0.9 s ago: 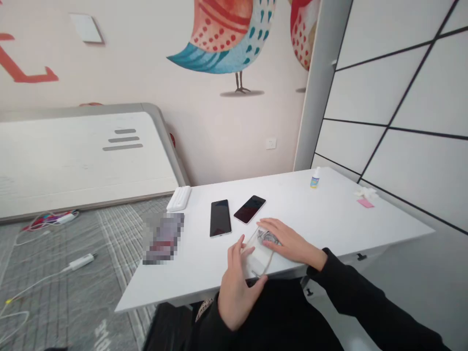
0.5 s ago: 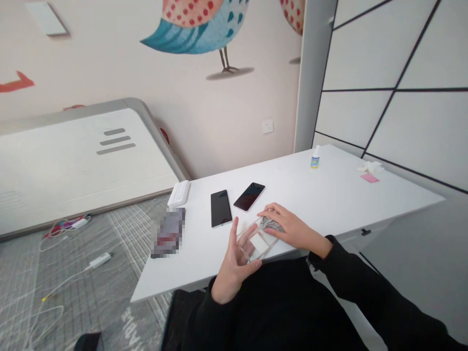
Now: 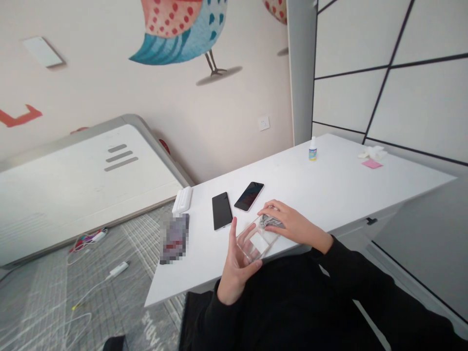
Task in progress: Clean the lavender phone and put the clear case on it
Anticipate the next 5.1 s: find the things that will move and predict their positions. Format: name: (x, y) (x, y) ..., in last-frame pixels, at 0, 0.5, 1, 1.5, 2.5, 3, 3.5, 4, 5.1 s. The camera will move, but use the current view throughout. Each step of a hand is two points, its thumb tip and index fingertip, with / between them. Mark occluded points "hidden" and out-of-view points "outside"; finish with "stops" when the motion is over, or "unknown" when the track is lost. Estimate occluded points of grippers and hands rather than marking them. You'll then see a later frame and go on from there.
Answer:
clear phone case: (258, 239) (261, 244) (263, 243) (263, 240) (266, 232) (266, 233) (268, 236) (274, 231) (272, 230)
gray cleaning cloth: (271, 221) (272, 225) (272, 225) (272, 225) (260, 243) (261, 242) (270, 228) (293, 204) (262, 249)
left hand: (263, 257)/(235, 219) (234, 245)/(222, 222) (241, 246)/(230, 223) (260, 251)/(245, 223) (266, 257)/(246, 232) (264, 256)/(247, 231) (267, 255)/(254, 227) (268, 255)/(268, 241) (270, 253)/(253, 223)
right hand: (266, 228)/(258, 216) (266, 231)/(259, 224) (266, 233)/(259, 225) (267, 232)/(259, 223) (295, 291)/(288, 287) (308, 309)/(307, 317) (275, 230)/(269, 231) (297, 205)/(291, 198) (274, 239)/(265, 242)

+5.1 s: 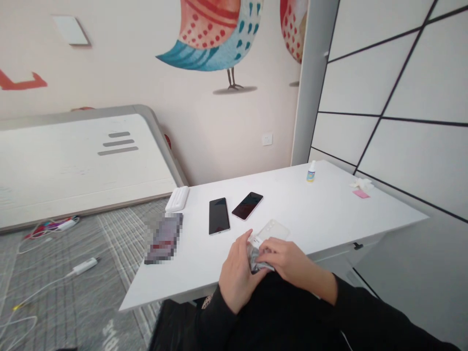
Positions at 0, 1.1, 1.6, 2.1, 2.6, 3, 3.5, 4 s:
clear phone case: (267, 241) (262, 232) stops
gray cleaning cloth: (257, 258) (300, 210) (274, 225) (258, 244) (265, 218) (261, 228) (266, 231) (256, 236)
lavender phone: (248, 206) (253, 205) (265, 238) (269, 231) (262, 237) (261, 238) (264, 230) (267, 233)
left hand: (265, 264)/(253, 230) (251, 215)/(245, 199) (266, 251)/(259, 226) (267, 249)/(251, 219) (265, 252)/(248, 224) (264, 250)/(246, 221) stops
right hand: (270, 249)/(261, 252) (300, 209)/(298, 209) (274, 229)/(269, 228) (261, 239)/(257, 238) (264, 223)/(260, 223) (261, 229)/(254, 229) (271, 233)/(262, 233) (263, 229)/(253, 234)

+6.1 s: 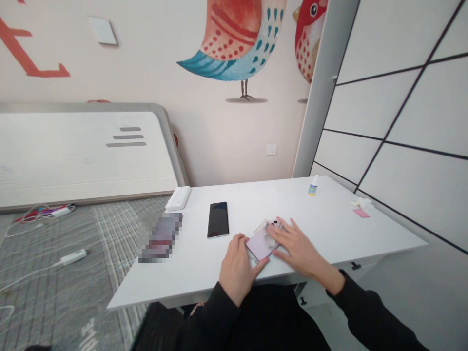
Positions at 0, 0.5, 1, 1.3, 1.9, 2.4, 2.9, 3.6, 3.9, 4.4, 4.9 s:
gray cleaning cloth: (271, 236) (269, 232) (262, 263) (256, 253) (258, 255) (269, 224) (271, 237) (278, 224) (283, 226) (256, 254) (258, 246)
right hand: (270, 254)/(263, 232) (268, 257)/(262, 234) (274, 284)/(263, 241) (266, 276)/(257, 238) (266, 274)/(258, 238) (262, 253)/(260, 227) (271, 265)/(265, 237) (269, 256)/(266, 231) (277, 251)/(278, 225) (267, 279)/(257, 248) (265, 271)/(260, 235)

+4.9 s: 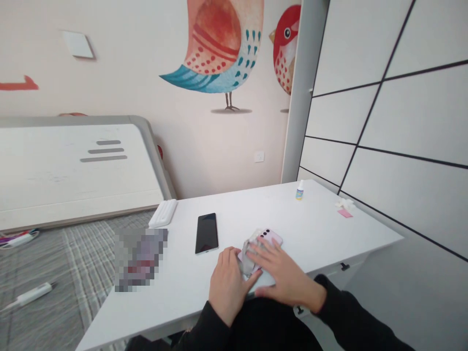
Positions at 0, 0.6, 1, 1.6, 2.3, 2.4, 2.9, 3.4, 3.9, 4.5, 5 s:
clear phone case: (254, 251) (254, 251) (254, 251) (254, 251) (256, 256) (258, 260) (262, 257) (252, 260) (254, 259) (257, 253) (252, 252)
gray cleaning cloth: (249, 258) (296, 221) (301, 223) stops
lavender phone: (262, 249) (259, 250) (259, 249) (258, 248) (235, 253) (241, 258) (254, 256) (251, 257) (253, 256) (256, 252) (251, 250)
left hand: (254, 266)/(242, 254) (254, 267)/(241, 252) (266, 272)/(244, 238) (256, 265)/(247, 245) (235, 268)/(225, 246) (236, 274)/(229, 250) (250, 269)/(242, 249) (238, 248)/(237, 258) (239, 246)/(240, 245) (237, 242)/(247, 243) (232, 244)/(240, 243)
right hand: (256, 285)/(250, 247) (295, 228)/(292, 216) unknown

